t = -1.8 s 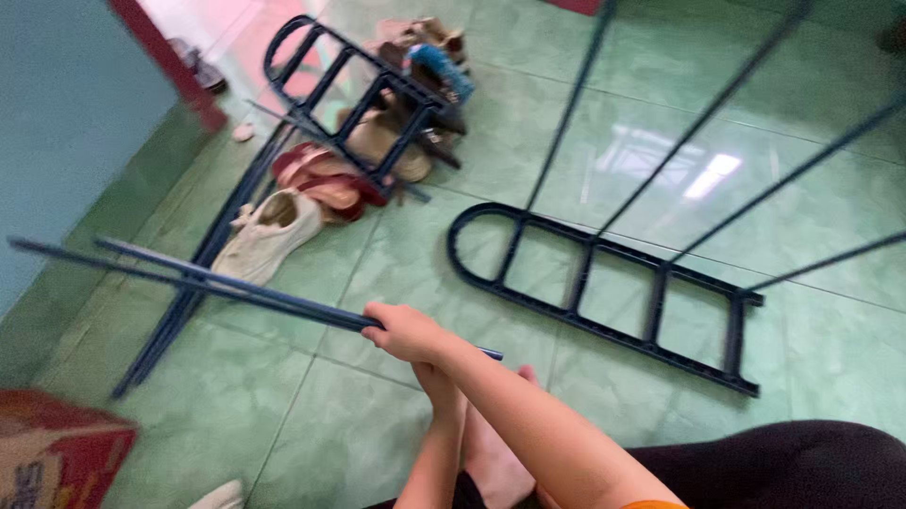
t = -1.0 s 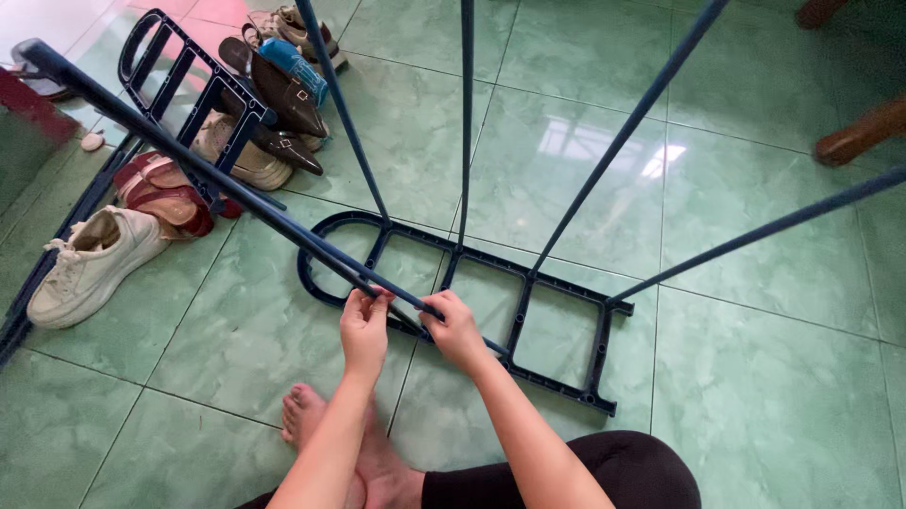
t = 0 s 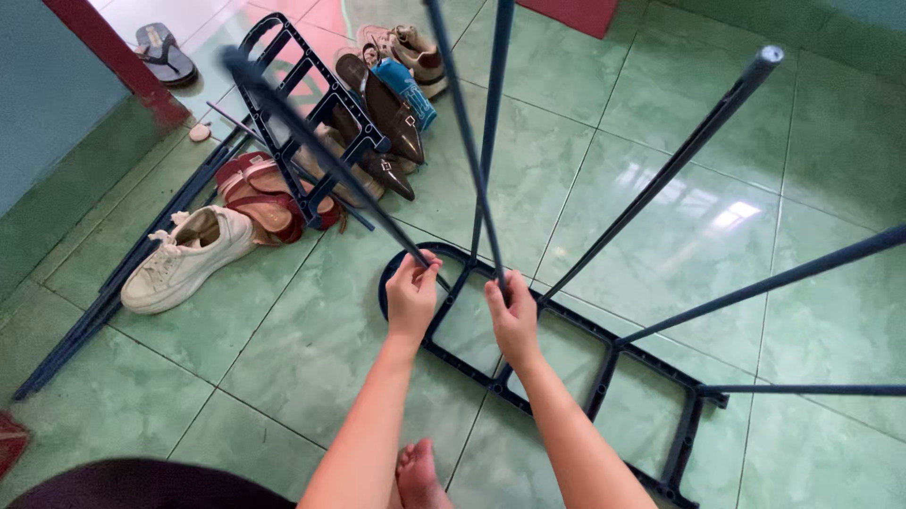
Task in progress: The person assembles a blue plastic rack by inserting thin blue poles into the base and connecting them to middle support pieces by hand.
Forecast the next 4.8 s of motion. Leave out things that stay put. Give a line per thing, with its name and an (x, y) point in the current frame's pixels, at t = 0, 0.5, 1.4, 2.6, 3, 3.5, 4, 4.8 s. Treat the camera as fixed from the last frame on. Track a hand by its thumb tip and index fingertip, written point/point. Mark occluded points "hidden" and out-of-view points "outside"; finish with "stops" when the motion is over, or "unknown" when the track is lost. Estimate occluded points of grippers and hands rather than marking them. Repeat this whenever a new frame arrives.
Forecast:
thin blue pole: (347, 177) (433, 177) (442, 180) (456, 200) (440, 195) (441, 210) (450, 224) (427, 185)
thin blue pole: (476, 177) (542, 186) (487, 281) (447, 275) stops
left hand: (435, 263)/(433, 256) (451, 274)/(452, 265) (446, 271)/(447, 262) (422, 262)/(430, 229) (473, 205)/(466, 200) (469, 191)/(459, 220) (486, 215)/(472, 219) (472, 149)/(460, 192)
right hand: (489, 281)/(494, 290) (497, 260)/(496, 291) (497, 288)/(509, 275) (440, 219)/(440, 256) (438, 235)/(441, 223) (436, 242)/(442, 236) (433, 248)/(443, 229) (437, 196)/(442, 181)

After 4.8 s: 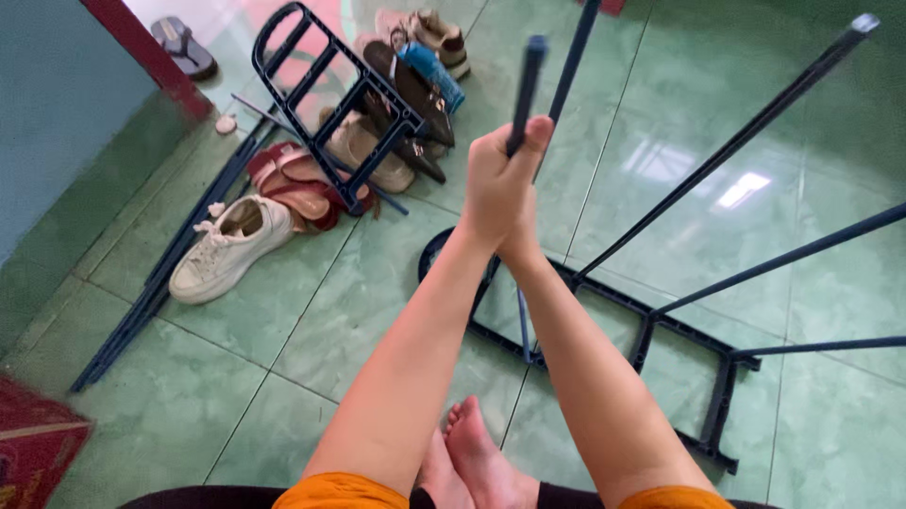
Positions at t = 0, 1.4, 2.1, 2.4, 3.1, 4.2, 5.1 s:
thin blue pole: (512, 156) (540, 179) stops
thin blue pole: (520, 297) (519, 239) (651, 217) (650, 201) (690, 217) (659, 224) (618, 238)
left hand: (542, 124)/(523, 167) (506, 312)/(505, 302) (579, 298)/(585, 285) (573, 297)/(584, 283) (575, 297)/(585, 283) (651, 241)/(624, 264) (624, 249)/(603, 272)
right hand: (483, 179)/(485, 166) (523, 308)/(521, 306) (593, 288)/(595, 258) (583, 242)/(589, 267) (598, 247)/(596, 275) (590, 251)/(578, 258) (592, 272)/(584, 270)

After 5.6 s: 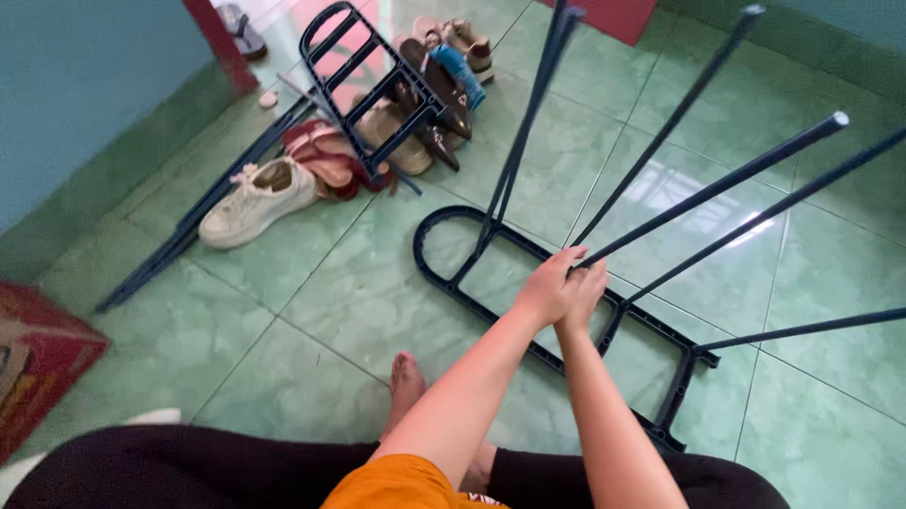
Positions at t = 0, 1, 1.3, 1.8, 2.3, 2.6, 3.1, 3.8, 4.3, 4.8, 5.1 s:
thin blue pole: hidden hidden hidden hidden hidden hidden hidden (409, 255) (434, 195) (634, 222) (793, 255)
bunch of thin blue poles: (198, 215) (198, 215) (198, 215) (209, 216) (209, 231) (220, 217) (401, 253) (376, 266) stops
left hand: (582, 271)/(583, 247) (265, 295)/(250, 282) (185, 288)/(165, 274) (205, 268)/(173, 251) (212, 281)/(195, 284) (232, 285)/(220, 291) (359, 336)/(348, 323) (361, 325)/(342, 304) (385, 319)/(391, 306) (560, 336)/(572, 318) (641, 316)/(659, 296)
right hand: (574, 265)/(586, 257) (270, 290)/(276, 265) (237, 294)/(239, 271) (232, 283)/(237, 265) (247, 285)/(253, 278) (244, 272)/(247, 277) (367, 295)/(367, 305) (373, 302)/(374, 306) (377, 291)/(386, 285) (585, 262)/(573, 296) (689, 291)/(670, 327)

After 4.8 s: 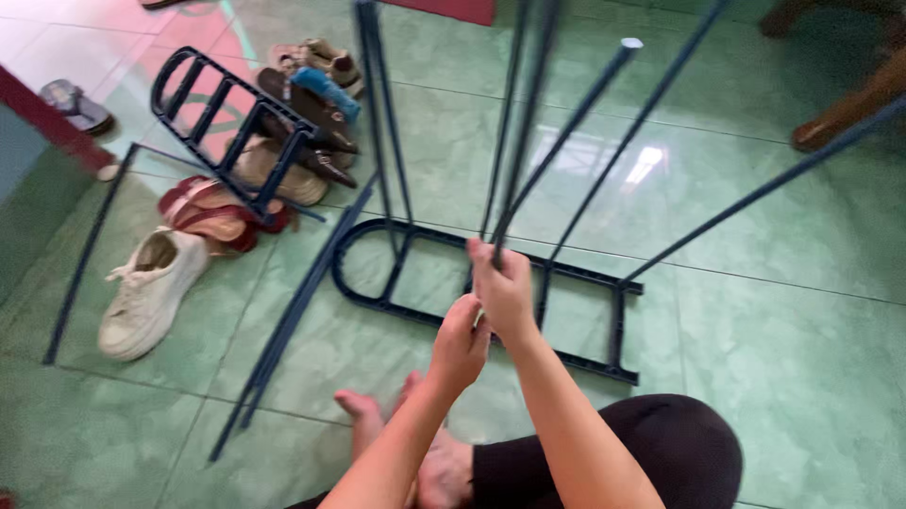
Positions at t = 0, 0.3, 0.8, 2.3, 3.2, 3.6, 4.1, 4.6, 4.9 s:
thin blue pole: (512, 191) (667, 182) (640, 152) (634, 174) (662, 186) (630, 196) (576, 207) (606, 221) (618, 199)
left hand: (481, 319)/(487, 298) (545, 278)/(556, 254) (520, 235)/(507, 197) (608, 236)/(585, 197) (634, 208)/(611, 229) (629, 218)/(607, 231) (598, 198)/(578, 231) (617, 220)/(598, 244) (626, 209)/(606, 233)
right hand: (480, 242)/(479, 278) (581, 242)/(576, 280) (570, 223)/(559, 263) (573, 238)/(555, 232) (589, 250)/(578, 250) (584, 238)/(571, 239) (564, 226)/(540, 224) (594, 239)/(582, 250) (590, 236)/(580, 242)

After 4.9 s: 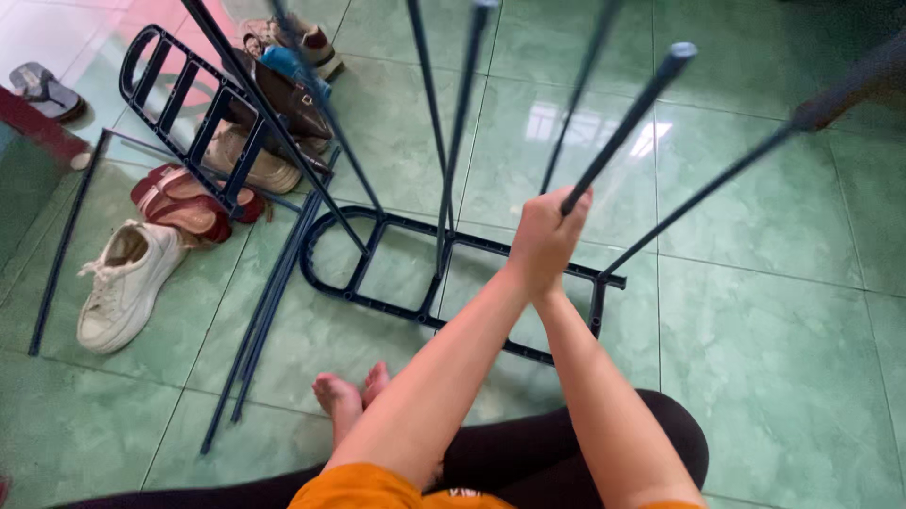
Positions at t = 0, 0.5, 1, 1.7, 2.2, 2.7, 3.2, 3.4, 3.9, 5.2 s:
thin blue pole: (456, 148) (456, 148) (456, 148) (456, 148) (466, 129) (472, 145) (503, 135) (506, 126) (532, 110) (532, 110)
thin blue pole: (580, 191) (577, 192) (580, 189) (641, 133) stops
left hand: (586, 203)/(568, 227) (583, 190)/(564, 215) (586, 194)/(569, 212) (524, 154)/(496, 120) (482, 128)/(478, 152) (486, 131)/(476, 167) (517, 135)/(506, 165) (528, 140)/(509, 144) (485, 88)/(492, 77) (404, 157)/(387, 152)
right hand: (567, 223)/(556, 229) (556, 223)/(539, 227) (559, 215)/(542, 218) (513, 196)/(549, 199) (455, 188)/(458, 179) (474, 175)/(460, 178) (512, 177)/(501, 183) (464, 187)/(466, 181) (470, 150)/(475, 138) (512, 187)/(518, 193)

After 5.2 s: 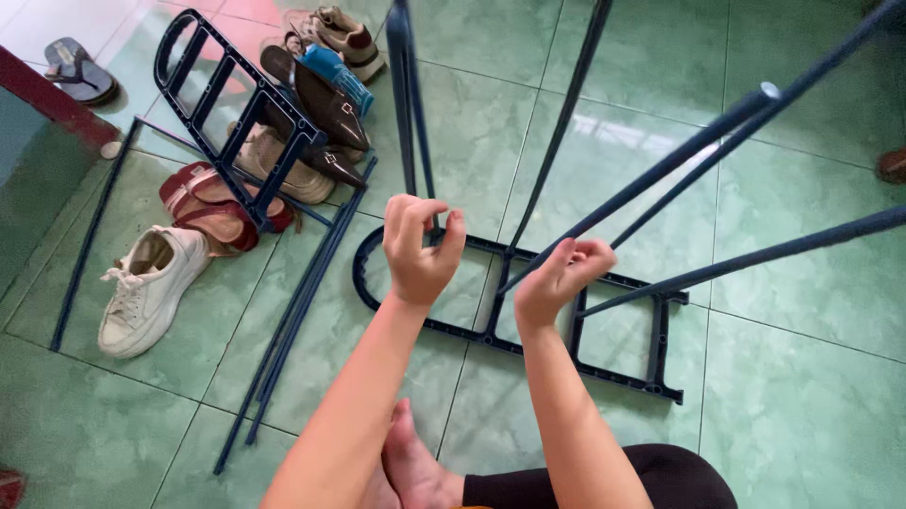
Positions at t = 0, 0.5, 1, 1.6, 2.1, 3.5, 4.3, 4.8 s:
thin blue pole: (406, 148) (423, 174) (469, 183) (468, 190) (468, 195) (487, 204) stops
bunch of thin blue poles: (294, 318) (294, 318) (294, 318) (294, 318) (294, 318) (304, 317) (329, 280) (295, 313)
thin blue pole: hidden hidden hidden hidden hidden hidden (310, 328) (329, 296)
left hand: (459, 207)/(442, 203) (453, 156)/(438, 187) (495, 161)/(478, 198) (493, 173)/(475, 213) (494, 172)/(476, 210) (308, 322)/(296, 312) (308, 330)/(292, 331) (327, 337)/(307, 327)
right hand: (572, 240)/(578, 245) (410, 200)/(412, 184) (454, 200)/(445, 202) (487, 196)/(469, 209) (452, 215)/(451, 203) (324, 324)/(334, 311) (343, 324)/(351, 325) (316, 316)/(328, 302)

